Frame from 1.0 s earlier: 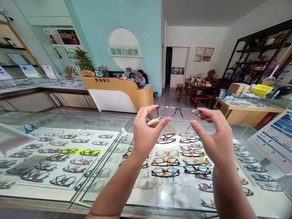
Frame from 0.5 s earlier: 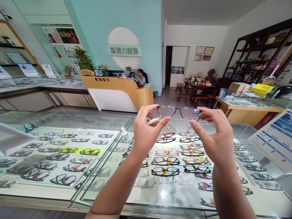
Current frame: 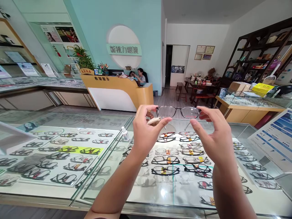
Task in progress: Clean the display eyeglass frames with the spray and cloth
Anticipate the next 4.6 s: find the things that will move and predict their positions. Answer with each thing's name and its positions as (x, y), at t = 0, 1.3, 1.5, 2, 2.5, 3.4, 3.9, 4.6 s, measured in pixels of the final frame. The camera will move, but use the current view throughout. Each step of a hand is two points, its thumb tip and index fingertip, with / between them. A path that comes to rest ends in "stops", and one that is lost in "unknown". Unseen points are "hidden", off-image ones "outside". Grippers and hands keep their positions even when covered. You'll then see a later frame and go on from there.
thin-rimmed eyeglasses with orange tag: (178, 112) (176, 110) (177, 111) (174, 112) (175, 113) (180, 121) (184, 119) (163, 135)
beige cleaning cloth: (153, 121) (152, 120) (152, 119) (150, 122) (152, 122) (164, 128) (159, 128) (156, 178)
left hand: (171, 118)/(158, 109) (167, 114)/(158, 103) (168, 115)/(159, 104) (169, 118)/(150, 104) (171, 119)/(153, 104) (181, 128)/(171, 108) (174, 121)/(159, 111) (167, 149)/(166, 146)
right hand: (192, 121)/(196, 108) (195, 121)/(194, 107) (200, 119)/(195, 108) (203, 116)/(198, 109) (201, 118)/(194, 111) (186, 123)/(184, 125) (189, 120)/(187, 122) (168, 159)/(162, 147)

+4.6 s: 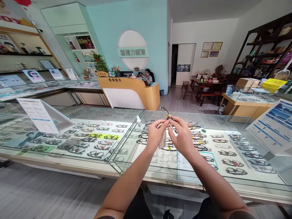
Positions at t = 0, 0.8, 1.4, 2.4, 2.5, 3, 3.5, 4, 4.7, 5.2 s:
thin-rimmed eyeglasses with orange tag: (167, 114) (174, 125) (174, 123) hidden hidden (169, 120) stops
beige cleaning cloth: (162, 139) hidden hidden (169, 135) (170, 135) (168, 136) stops
left hand: (170, 121)/(169, 122) (171, 131)/(172, 131) (174, 127)/(172, 124) (176, 122)/(174, 124) (175, 123)/(174, 126) (174, 124)/(173, 127) (175, 124)/(174, 129) (176, 125)/(174, 129) (176, 126)/(173, 130) (175, 127)/(173, 131)
right hand: (170, 127)/(166, 120) (207, 149)/(204, 148) (209, 150)/(208, 149) (181, 125)/(180, 123) (180, 125)/(179, 125) (179, 128)/(177, 128) (177, 129)/(178, 128) stops

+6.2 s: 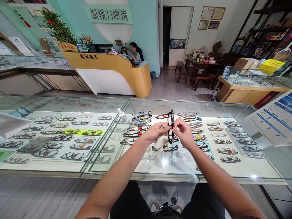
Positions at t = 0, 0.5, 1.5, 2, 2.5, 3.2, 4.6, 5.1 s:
beige cleaning cloth: (161, 141) (161, 141) (159, 135) (159, 135) (161, 141) (162, 142) (161, 140) (159, 139)
right hand: (173, 129)/(175, 130) (172, 129)/(175, 125) (185, 121)/(185, 124) (175, 125)/(180, 121) (175, 128)/(176, 128) (174, 129)/(176, 129) (174, 124)/(176, 124) (175, 136)/(175, 125)

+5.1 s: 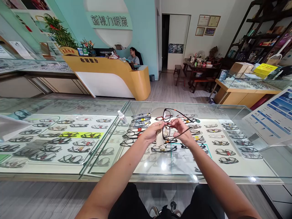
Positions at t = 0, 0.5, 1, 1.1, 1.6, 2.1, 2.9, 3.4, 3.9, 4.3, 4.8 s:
black eyeglasses with red tag: (167, 125) (166, 126) (166, 127) (166, 128) (166, 129) (167, 127) (174, 123) (175, 123) (177, 123) (179, 119) (191, 99)
beige cleaning cloth: (158, 139) (156, 139) (156, 140) (155, 140) (155, 140) (156, 138) (151, 138) (105, 143) stops
small spray bottle: (122, 117) (122, 117) (122, 117) (122, 117) (122, 117) (122, 117) (122, 117) (122, 117) (120, 117) (130, 109) (156, 92)
right hand: (173, 136)/(173, 126) (168, 148)/(171, 129) (168, 144)/(172, 133) (167, 145)/(172, 135) (166, 147)/(172, 137) (167, 133)/(166, 130) (169, 129)/(168, 125) (170, 129)/(169, 122) (173, 127)/(170, 121) (176, 122)/(172, 119) (189, 103)/(177, 101)

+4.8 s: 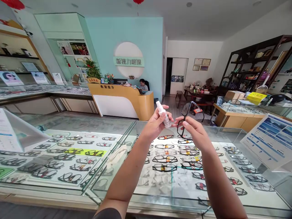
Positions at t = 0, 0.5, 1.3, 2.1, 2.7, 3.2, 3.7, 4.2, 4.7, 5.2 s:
black eyeglasses with red tag: (184, 119) (175, 122) (179, 118) (181, 119) (183, 135) (182, 136) (183, 136) (182, 137) (179, 138) (175, 141)
beige cleaning cloth: (116, 156) (116, 156) (116, 156) (116, 156) (116, 156) (116, 156) (117, 159) (125, 143) (166, 141) (170, 135)
small spray bottle: (163, 115) (160, 119) (166, 122) (158, 122) (109, 137) (112, 140) stops
left hand: (167, 113)/(168, 110) (156, 107)/(162, 124) (169, 114)/(170, 127) (159, 115)/(160, 125) (114, 138)/(112, 139) (119, 146)/(119, 143) (123, 149)/(121, 150) (125, 132)/(122, 137) (164, 128)/(160, 133) (168, 134)/(165, 138)
right hand: (183, 122)/(176, 121) (175, 124)/(168, 128) (178, 119)/(172, 121) (182, 120)/(175, 121) (182, 137)/(177, 136) (182, 138)/(177, 138) (182, 138)/(177, 138) (181, 139)/(176, 139) (179, 140)/(174, 142) (174, 141)/(170, 145)

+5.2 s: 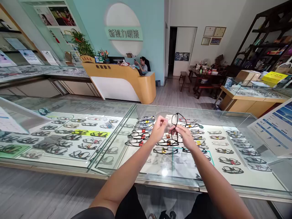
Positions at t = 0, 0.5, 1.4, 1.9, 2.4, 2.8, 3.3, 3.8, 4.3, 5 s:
beige cleaning cloth: (169, 122) (167, 126) (170, 125) (166, 129) (168, 127) (168, 126) (168, 127) (164, 126) (170, 123) (169, 125)
left hand: (168, 119)/(165, 124) (169, 120)/(167, 122) (171, 124)/(172, 125) (173, 124)/(170, 125) (169, 121)/(171, 124) (174, 126)/(172, 124) (168, 121)/(171, 123) (170, 122)/(169, 125) (172, 126)/(173, 121) (170, 122)/(172, 122)
right hand: (175, 127)/(170, 131) (171, 130)/(166, 136) (173, 130)/(168, 136) (171, 132)/(167, 141) (173, 131)/(168, 138) (173, 131)/(167, 137) (173, 131)/(168, 137) (170, 133)/(165, 141) (174, 129)/(168, 135) (174, 129)/(168, 134)

